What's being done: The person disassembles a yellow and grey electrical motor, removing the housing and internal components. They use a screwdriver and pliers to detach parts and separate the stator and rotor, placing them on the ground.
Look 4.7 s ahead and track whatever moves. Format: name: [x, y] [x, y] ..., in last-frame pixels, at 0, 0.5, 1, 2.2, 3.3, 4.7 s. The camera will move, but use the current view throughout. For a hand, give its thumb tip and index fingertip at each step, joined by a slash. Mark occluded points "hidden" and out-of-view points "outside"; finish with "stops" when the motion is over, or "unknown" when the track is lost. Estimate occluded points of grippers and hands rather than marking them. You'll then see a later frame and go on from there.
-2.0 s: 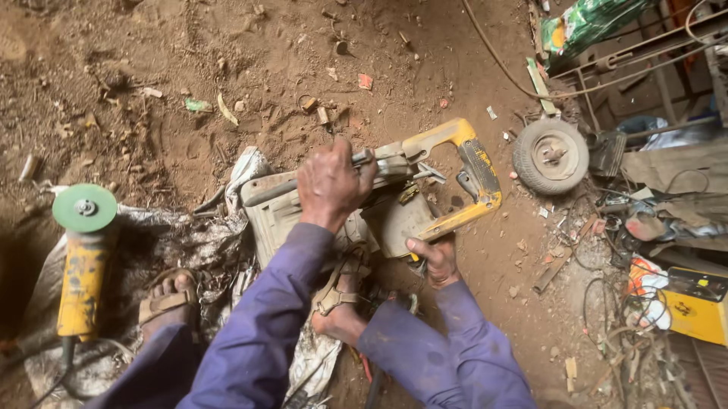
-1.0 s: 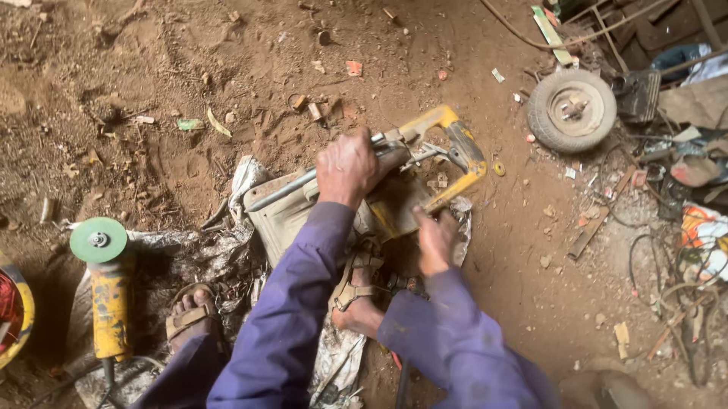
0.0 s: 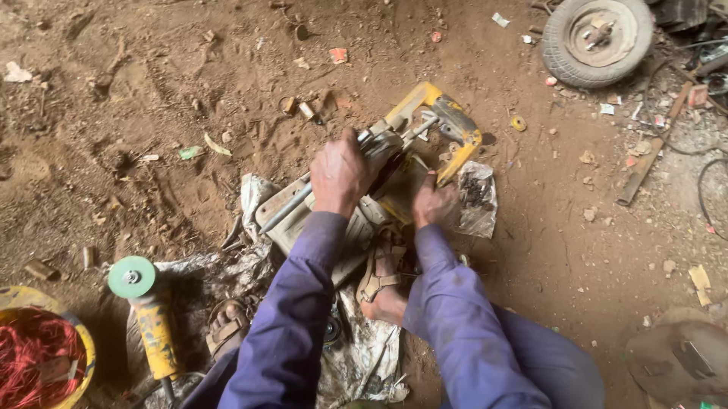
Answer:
yellow and grey chop saw: [366, 184] [361, 188] [353, 206] [330, 234] [332, 232] [326, 205]
cylindrical motor housing with yellow grip: [404, 187] [407, 194] [399, 211] [380, 238] [378, 240] [370, 221]
left hand: [385, 151]/[352, 154] [378, 152]/[344, 152] [345, 184]/[309, 173] [309, 221]/[258, 204] [334, 249]/[370, 221] [338, 221]/[374, 205]
right hand: [434, 165]/[449, 181] [420, 171]/[439, 169] [416, 200]/[444, 173] [397, 231]/[436, 200] [384, 231]/[429, 201] [386, 221]/[425, 193]

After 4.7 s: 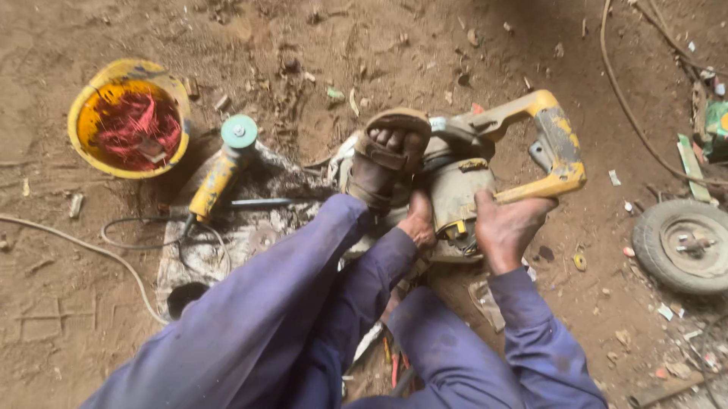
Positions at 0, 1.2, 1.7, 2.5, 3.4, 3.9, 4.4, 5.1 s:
yellow and grey chop saw: [438, 153] [432, 156] [427, 155] [425, 153] [423, 154] [420, 146] [407, 158] [407, 158]
cylindrical motor housing with yellow grip: [462, 193] [453, 203] [452, 205] [449, 206] [453, 211] [455, 237] [460, 251] [441, 230]
motor rotor with black fan: hidden hidden hidden hidden hidden [420, 209] [425, 228] [410, 232]
left hand: [429, 180]/[467, 190] [409, 182]/[441, 185] [410, 183]/[439, 187] [410, 175]/[445, 173] [405, 190]/[441, 186] [401, 220]/[443, 210] [415, 243]/[443, 232] [416, 265]/[411, 231]
right hand: [484, 193]/[537, 191] [479, 192]/[524, 186] [480, 195]/[521, 186] [476, 198]/[478, 191] [483, 207]/[485, 201] [481, 219]/[483, 218] [484, 242]/[486, 231] [479, 218]/[472, 202]

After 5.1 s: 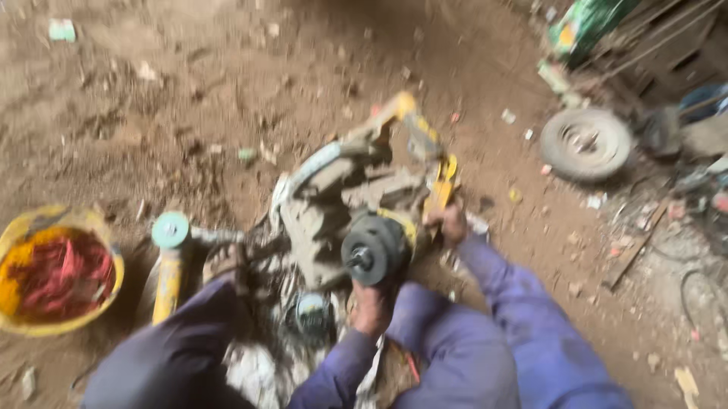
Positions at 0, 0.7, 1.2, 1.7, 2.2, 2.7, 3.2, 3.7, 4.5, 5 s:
cylindrical motor housing with yellow grip: [400, 233] [406, 223] [411, 218] [416, 214] [418, 214] [416, 209] [400, 236] [406, 224] [400, 183] [401, 200]
motor rotor with black fan: [378, 247] [377, 239] [381, 231] [380, 224] [375, 224] [339, 258] [302, 336] [286, 342] [270, 350] [279, 346]
left hand: [395, 272]/[377, 246] [375, 282]/[348, 232] [383, 269]/[349, 210] [377, 249]/[357, 206] [362, 230]/[345, 206] [327, 263]/[312, 251] [313, 334]/[305, 317] [289, 339]/[284, 322] [281, 344]/[276, 325] [283, 342]/[285, 322]
right hand: [425, 209]/[414, 199] [424, 205]/[419, 195] [425, 203]/[422, 193] [424, 202]/[421, 194] [425, 198]/[422, 188] [424, 200]/[422, 188] [430, 212]/[422, 200] [417, 199]/[416, 198] [402, 195]/[420, 182] [416, 184]/[427, 179]

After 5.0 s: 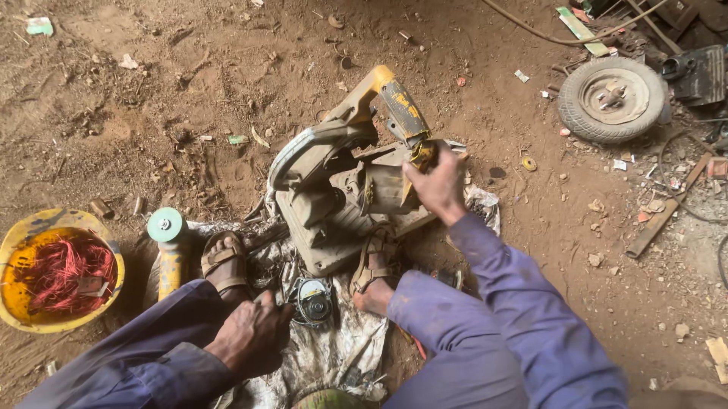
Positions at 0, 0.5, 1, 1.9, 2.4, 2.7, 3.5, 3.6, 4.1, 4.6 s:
motor rotor with black fan: [273, 341] [274, 331] [284, 316] [303, 358] [295, 355] [301, 353] [275, 363] [277, 365] [289, 358] [361, 375]
left hand: [277, 337]/[279, 316] [283, 334]/[281, 315] [296, 320]/[272, 295] [303, 364]/[285, 348] [298, 368]/[288, 350] [294, 359]/[291, 351] [265, 373]/[260, 355] [263, 371]/[260, 347] [297, 362]/[288, 358] [362, 398]/[361, 343]
right hand: [408, 167]/[419, 159] [412, 170]/[412, 157] [401, 158]/[403, 145] [434, 262]/[431, 228] [437, 265]/[434, 234] [435, 272]/[431, 242] [423, 286]/[418, 253] [425, 286]/[421, 253] [425, 283]/[421, 252] [401, 346]/[394, 317]

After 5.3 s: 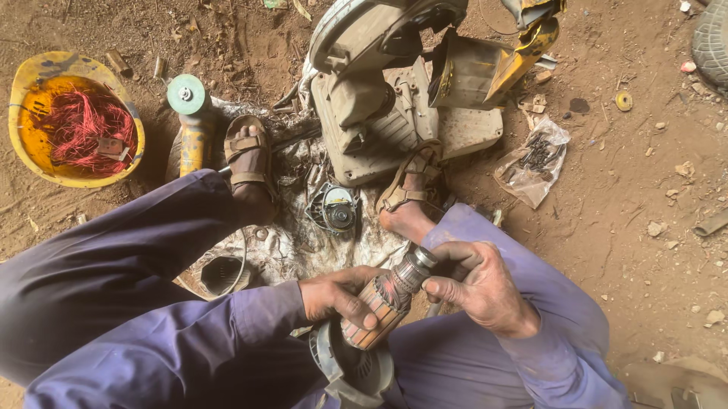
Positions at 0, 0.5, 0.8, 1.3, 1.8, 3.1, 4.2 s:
yellow and grey chop saw: [387, 68] [387, 68] [387, 68] [387, 68] [387, 68] [421, 57] [418, 63]
cylindrical motor housing with yellow grip: [472, 73] [472, 73] [472, 73] [472, 73] [472, 73] [438, 122] [459, 73]
motor rotor with black fan: [375, 312] [377, 310] [388, 295] [359, 277] [300, 266] [297, 247] [297, 247]
left hand: [370, 322]/[404, 290] [372, 323]/[408, 295] [399, 319]/[416, 269] [368, 286]/[365, 258] [312, 264]/[304, 265] outside outside
right hand: [428, 285]/[419, 269] [428, 282]/[420, 268] [434, 277]/[423, 255] [402, 269]/[402, 242] [428, 240]/[436, 212] [484, 42]/[489, 37] [482, 32]/[496, 25]

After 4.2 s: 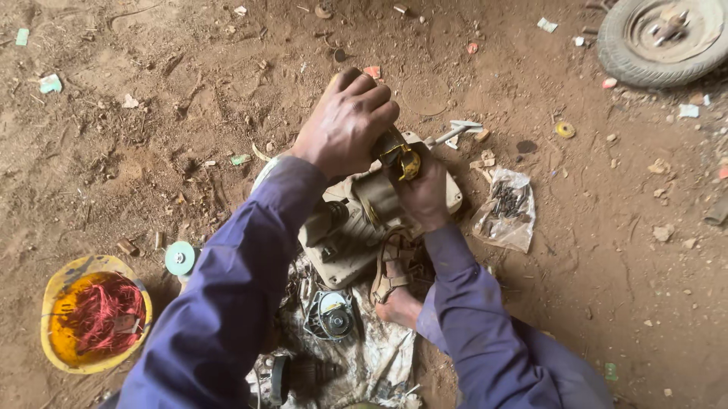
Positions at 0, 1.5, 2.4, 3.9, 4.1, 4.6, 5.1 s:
yellow and grey chop saw: [358, 184] [339, 183] stops
red-handled pliers: hidden hidden hidden [498, 272] [409, 236] [387, 212] [385, 208]
left hand: [379, 136]/[383, 119] [339, 404]/[339, 402] [319, 368]/[318, 354] [423, 289]/[425, 258] [386, 246]/[394, 234] [361, 221]/[365, 217] [363, 210]/[373, 211]
right hand: [386, 163]/[394, 155] [560, 289]/[561, 278] [443, 342]/[449, 327] [516, 267]/[499, 262] [414, 234]/[404, 245] [386, 218]/[379, 220] [386, 198]/[374, 204]

